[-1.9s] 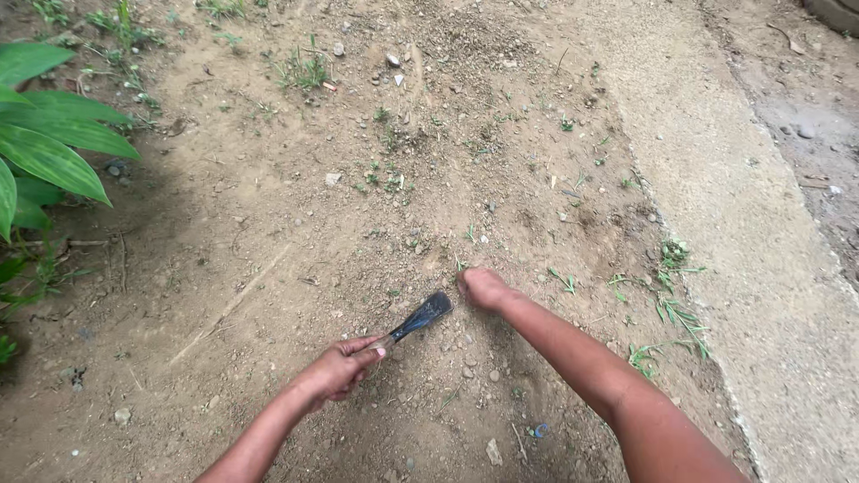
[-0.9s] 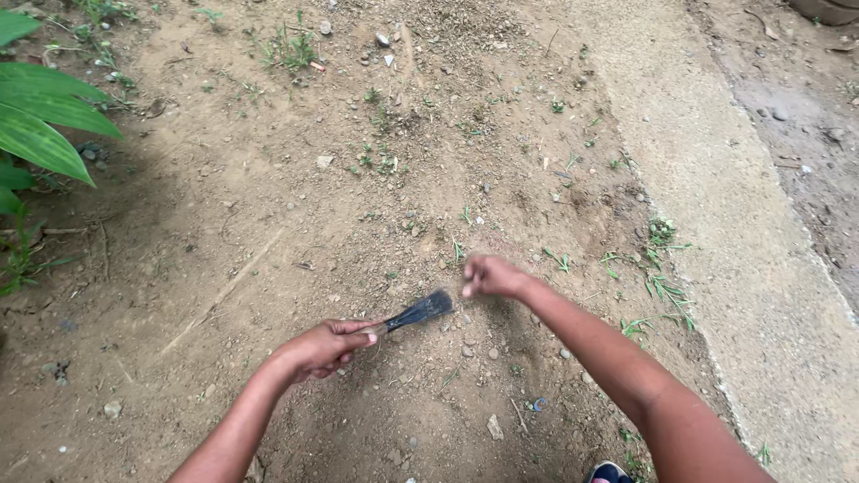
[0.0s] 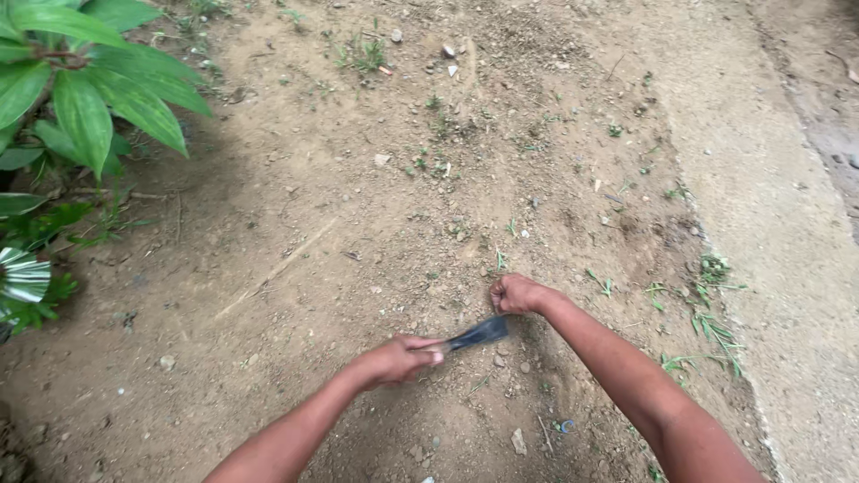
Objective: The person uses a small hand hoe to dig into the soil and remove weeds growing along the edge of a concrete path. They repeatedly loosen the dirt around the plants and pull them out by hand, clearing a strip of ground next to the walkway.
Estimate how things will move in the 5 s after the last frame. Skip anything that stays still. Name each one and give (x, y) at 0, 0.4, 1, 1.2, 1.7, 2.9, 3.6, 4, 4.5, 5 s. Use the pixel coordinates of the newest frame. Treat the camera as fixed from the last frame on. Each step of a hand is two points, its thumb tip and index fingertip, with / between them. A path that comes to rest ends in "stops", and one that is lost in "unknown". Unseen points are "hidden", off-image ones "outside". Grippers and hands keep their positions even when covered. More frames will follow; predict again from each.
small hand hoe with dark blade: (464, 339) (435, 323) (423, 237) (436, 224) (482, 221) (597, 212) (601, 212) (629, 185) (635, 180) (621, 177)
left hand: (438, 364)/(445, 349) (407, 349)/(417, 336) (402, 272)/(406, 261) (422, 259)/(423, 253) (461, 251)/(462, 229) (586, 245)/(574, 235) (585, 244)/(575, 226) (626, 208)/(610, 201) (634, 212)/(616, 202) (621, 206)/(604, 200)
right hand: (507, 305)/(501, 309) (500, 307)/(496, 309) (515, 246)/(514, 247) (495, 234)/(495, 228) (537, 226)/(523, 212) (609, 194)/(604, 197) (608, 194)/(601, 194) (625, 171)/(621, 165) (618, 169)/(616, 168) (615, 160)/(611, 155)

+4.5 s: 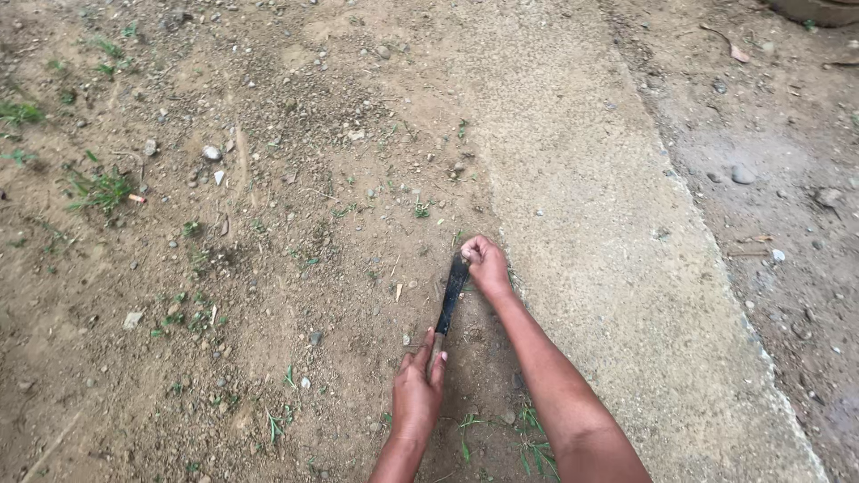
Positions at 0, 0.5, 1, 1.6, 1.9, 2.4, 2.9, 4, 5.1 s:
small hand hoe with dark blade: (450, 303) (441, 293) (442, 287) (426, 318) (453, 341) (472, 324) (431, 341) (381, 340) (255, 331)
left hand: (440, 358)/(429, 335) (434, 340)/(425, 324) (436, 324)/(426, 307) (404, 376)/(400, 353) (435, 389)/(428, 367) (458, 368)/(452, 342) (416, 394)/(411, 373) (378, 402)/(368, 375) (224, 380)/(233, 350)
right hand: (467, 254)/(463, 255) (464, 240)/(460, 234) (469, 234)/(462, 239) (492, 283)/(495, 279) (491, 281)/(484, 281) (494, 272)/(489, 270) (462, 291)/(459, 288) (419, 267)/(412, 267) (375, 264)/(369, 265)

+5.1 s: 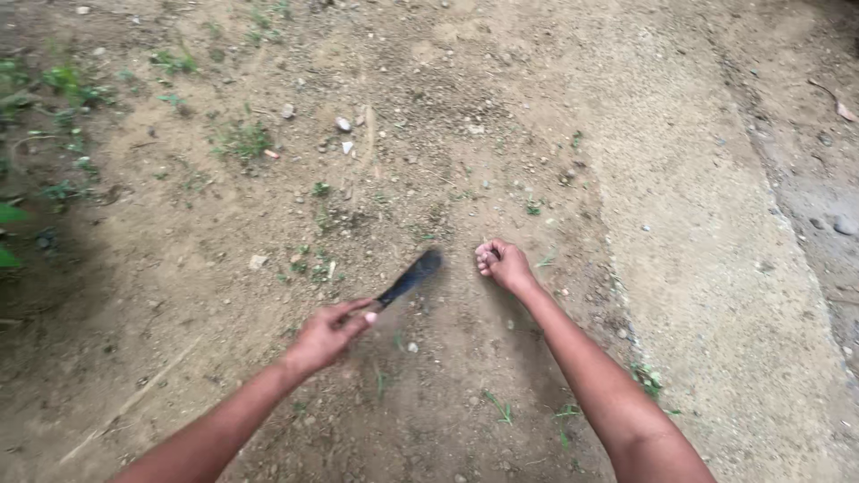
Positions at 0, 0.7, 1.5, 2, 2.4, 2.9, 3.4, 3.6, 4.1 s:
small hand hoe with dark blade: (400, 286) (257, 321) (237, 328) (231, 335) (229, 318) (253, 296) (232, 298) (241, 293) (238, 317)
bunch of small green weeds: (309, 266) (295, 267) (328, 263) (325, 260) (323, 257) hidden hidden hidden (311, 270)
left hand: (372, 321)/(376, 299) (218, 363)/(231, 349) (202, 363)/(215, 347) (198, 371)/(212, 355) (206, 347)/(220, 335) (230, 334)/(240, 322) (204, 333)/(215, 324) (227, 313)/(228, 299) (205, 345)/(222, 335)
right hand: (483, 255)/(477, 255) (307, 273)/(302, 251) (333, 255)/(324, 251) (309, 281)/(306, 275) (329, 256)/(323, 253) (327, 257)/(322, 258) (287, 254)/(285, 255) (306, 254)/(299, 258) (309, 283)/(308, 263)

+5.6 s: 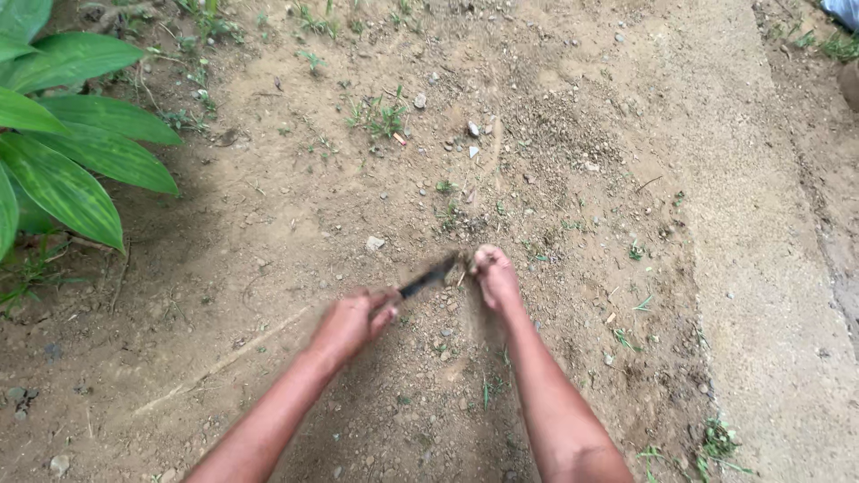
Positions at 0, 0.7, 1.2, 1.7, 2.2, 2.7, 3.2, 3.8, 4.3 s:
small hand hoe with dark blade: (421, 282) (412, 257) (417, 261) (419, 263) (434, 251) (451, 245) (455, 231) (446, 267) (459, 272)
bunch of small green weeds: (474, 266) (466, 233) hidden hidden hidden hidden hidden hidden hidden
left hand: (387, 309)/(389, 294) (391, 286)/(390, 279) (397, 291)/(398, 277) (398, 288)/(404, 267) (410, 279)/(412, 271) (428, 272)/(428, 265) (434, 256)/(431, 253) (428, 292)/(420, 287) (464, 317)/(448, 301)
right hand: (477, 254)/(475, 249) (466, 236)/(466, 234) (461, 220)/(454, 220) (471, 243)/(468, 239) (487, 229)/(488, 221) (491, 226)/(491, 223) (510, 203)/(506, 201) (484, 232)/(473, 220) (463, 230)/(451, 217)

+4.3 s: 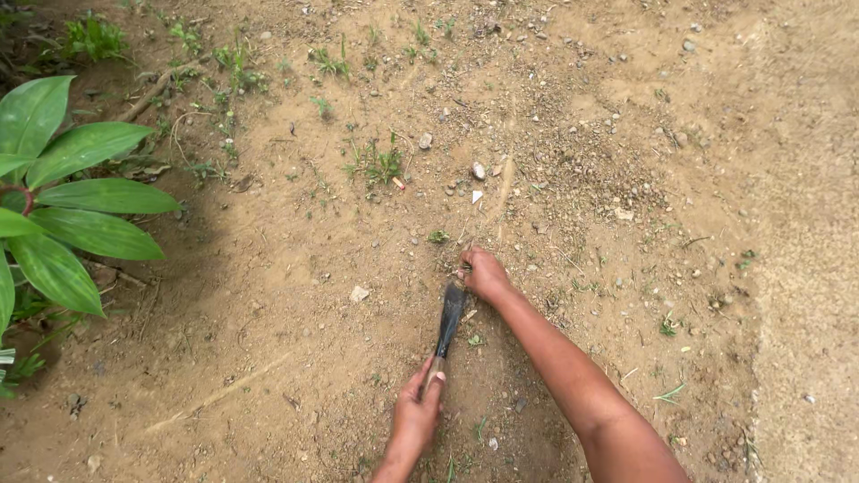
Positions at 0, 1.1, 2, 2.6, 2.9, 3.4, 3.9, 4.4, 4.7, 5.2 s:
small hand hoe with dark blade: (447, 330) (439, 327) (434, 299) (430, 286) (425, 288) (435, 313) (452, 321) (451, 281) (440, 316) (428, 296)
bunch of small green weeds: hidden hidden hidden hidden hidden (498, 252) (494, 272) (490, 293) (513, 272) hidden
left hand: (441, 381)/(432, 359) (436, 381)/(428, 359) (434, 348)/(423, 327) (433, 332)/(421, 312) (424, 332)/(414, 313) (400, 353)/(416, 322) (432, 360)/(430, 343) (423, 316)/(427, 297) (408, 350)/(414, 329) (394, 328)/(397, 311)
right hand: (471, 278)/(461, 263) (452, 264)/(452, 261) (459, 250)/(455, 247) (439, 239)/(438, 238) (438, 240)/(437, 238) (494, 252)/(493, 240) (487, 281)/(482, 285) (489, 297)/(481, 298) (502, 273)/(499, 276) (503, 313)/(494, 314)

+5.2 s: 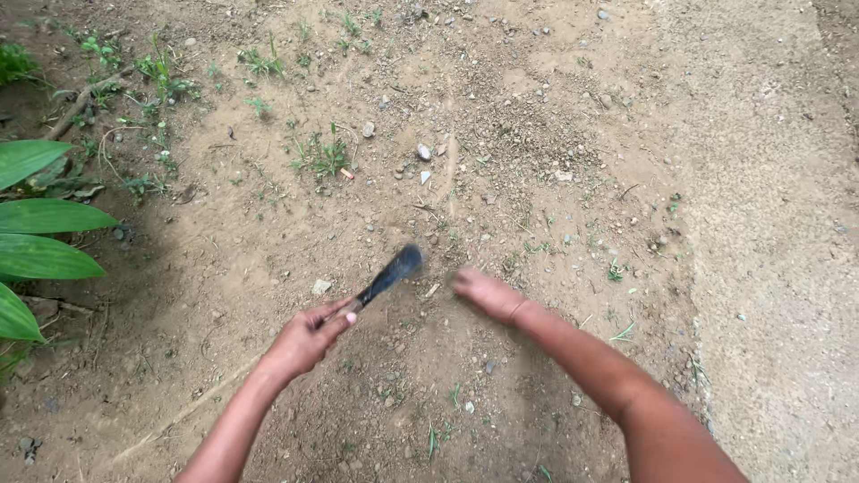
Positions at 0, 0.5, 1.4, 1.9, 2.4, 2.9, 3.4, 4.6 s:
small hand hoe with dark blade: (381, 282) (417, 317) (456, 285) (481, 251) (484, 262) (492, 253) (520, 263) (583, 273)
bunch of small green weeds: hidden hidden (496, 266) (598, 233) (598, 233) (598, 233) (594, 261) (598, 285)
left hand: (351, 319)/(353, 302) (389, 354)/(393, 339) (440, 321)/(436, 293) (452, 294)/(462, 262) (463, 296)/(463, 284) (472, 300)/(469, 275) (502, 303)/(494, 280) (568, 314)/(560, 293)
right hand: (460, 286)/(454, 289) (456, 256)/(447, 251) (483, 252)/(478, 249) (545, 236)/(540, 217) (505, 224)/(501, 231) (510, 224)/(507, 221) (588, 257)/(580, 227) (605, 230)/(600, 228)

